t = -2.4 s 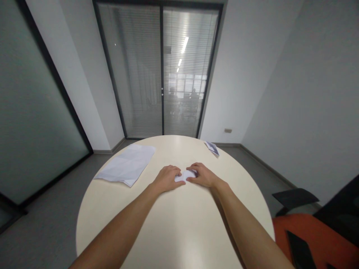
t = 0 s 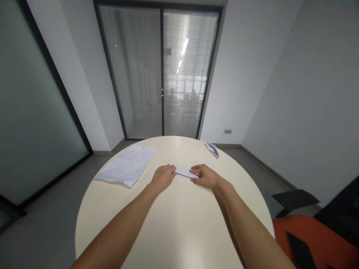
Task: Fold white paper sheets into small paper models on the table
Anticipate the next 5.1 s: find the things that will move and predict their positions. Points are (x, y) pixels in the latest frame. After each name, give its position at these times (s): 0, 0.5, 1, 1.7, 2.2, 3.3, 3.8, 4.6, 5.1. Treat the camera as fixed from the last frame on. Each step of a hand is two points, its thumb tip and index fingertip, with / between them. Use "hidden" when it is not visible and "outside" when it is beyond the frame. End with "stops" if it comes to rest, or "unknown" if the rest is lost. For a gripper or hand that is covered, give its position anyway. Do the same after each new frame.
small folded white paper: (185, 173) (182, 170) (180, 168) (179, 167) (190, 157) (207, 144) (209, 145) (212, 149) (212, 149)
left hand: (176, 172)/(177, 170) (172, 171)/(174, 168) (172, 171)/(174, 167) (172, 169)/(174, 165) (171, 171)/(172, 162) (172, 169)/(173, 162) (172, 168)/(172, 162) (158, 165)/(156, 157) (146, 163)/(145, 164)
right hand: (192, 180)/(189, 172) (195, 175)/(190, 173) (191, 174)/(186, 172) (190, 167)/(188, 167) (201, 162)/(198, 159) (208, 153)/(206, 147) (208, 155)/(208, 152) (201, 162)/(202, 163) (200, 165)/(200, 166)

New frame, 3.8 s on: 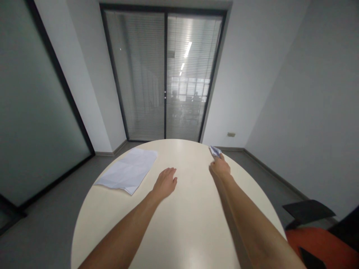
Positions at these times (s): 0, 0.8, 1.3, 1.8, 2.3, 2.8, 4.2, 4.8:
creased white paper sheet: (130, 170) (130, 170) (130, 170) (129, 169) (129, 168) (129, 165) (188, 190) (185, 192)
left hand: (175, 178)/(176, 170) (160, 173)/(158, 164) (148, 171)/(147, 171) unknown
right hand: (214, 162)/(214, 159) (207, 171)/(207, 171) (206, 174)/(206, 175) (205, 175)/(205, 175) (206, 175)/(206, 175) (205, 175)/(205, 175) (191, 183)/(193, 176) (191, 182)/(194, 172)

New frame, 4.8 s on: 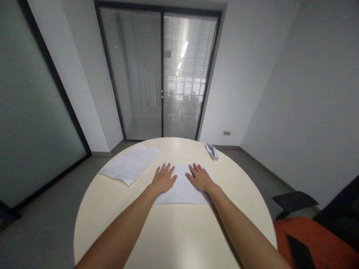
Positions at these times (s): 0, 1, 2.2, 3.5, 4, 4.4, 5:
creased white paper sheet: (182, 184) (184, 183) (178, 178) (181, 178) (185, 191) (184, 194) (182, 185)
left hand: (176, 176)/(174, 168) (177, 176)/(174, 167) (170, 171)/(163, 164) (177, 176)/(174, 168) (180, 179)/(180, 171) (181, 183)/(182, 172) (177, 179)/(176, 169)
right hand: (186, 174)/(190, 166) (191, 170)/(197, 164) (188, 172)/(192, 165) (189, 171)/(193, 164) (190, 177)/(188, 167) (182, 177)/(181, 168) (186, 175)/(186, 166)

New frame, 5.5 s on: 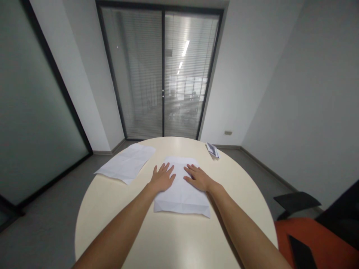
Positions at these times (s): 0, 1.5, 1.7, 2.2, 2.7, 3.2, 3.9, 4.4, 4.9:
creased white paper sheet: (181, 182) (182, 175) (182, 174) (183, 176) (183, 176) (183, 176) (187, 175) (183, 169) (184, 154)
left hand: (175, 174)/(173, 166) (178, 178)/(178, 168) (177, 176)/(177, 169) (174, 174)/(177, 170) (174, 174)/(176, 169) (174, 173)/(176, 170) (171, 169)/(172, 168) (168, 159)/(170, 159) (169, 159)/(171, 159)
right hand: (184, 177)/(184, 167) (184, 182)/(184, 168) (187, 178)/(186, 169) (191, 177)/(189, 175) (194, 180)/(192, 171) (195, 180)/(194, 174) (200, 168)/(199, 168) (201, 164)/(200, 164) (203, 161)/(200, 161)

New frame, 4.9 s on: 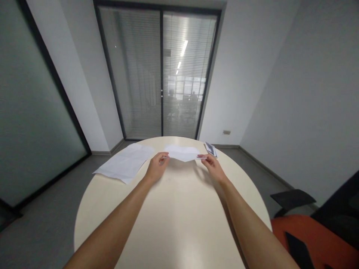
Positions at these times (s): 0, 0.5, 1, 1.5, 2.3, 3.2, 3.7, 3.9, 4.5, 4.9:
creased white paper sheet: (183, 153) (183, 172) (180, 178) (181, 177) (183, 175) (180, 173) (182, 174) (179, 175) (179, 173) (176, 174)
left hand: (167, 158)/(169, 158) (171, 171)/(173, 164) (178, 181)/(178, 168) (176, 177)/(174, 167) (178, 177)/(177, 168) (174, 172)/(177, 165) (177, 174)/(176, 166) (177, 175)/(176, 166) (177, 174)/(177, 166) (172, 172)/(171, 164)
right hand: (201, 159)/(198, 160) (197, 171)/(196, 177) (178, 174)/(176, 166) (188, 172)/(191, 163) (190, 170)/(193, 163) (182, 172)/(185, 164) (185, 170)/(187, 162) (180, 172)/(179, 164) (181, 172)/(181, 164) (175, 178)/(177, 167)

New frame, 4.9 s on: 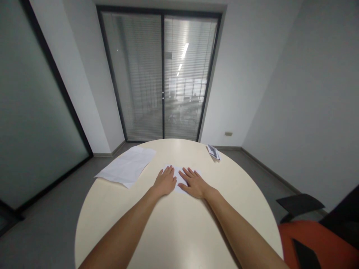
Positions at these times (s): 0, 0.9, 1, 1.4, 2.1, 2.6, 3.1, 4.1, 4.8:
left hand: (175, 177)/(174, 169) (176, 177)/(175, 169) (173, 175)/(171, 167) (178, 177)/(177, 169) (179, 177)/(180, 171) (178, 177)/(182, 172) (172, 175)/(175, 170) (178, 179)/(179, 171) (181, 183)/(183, 174)

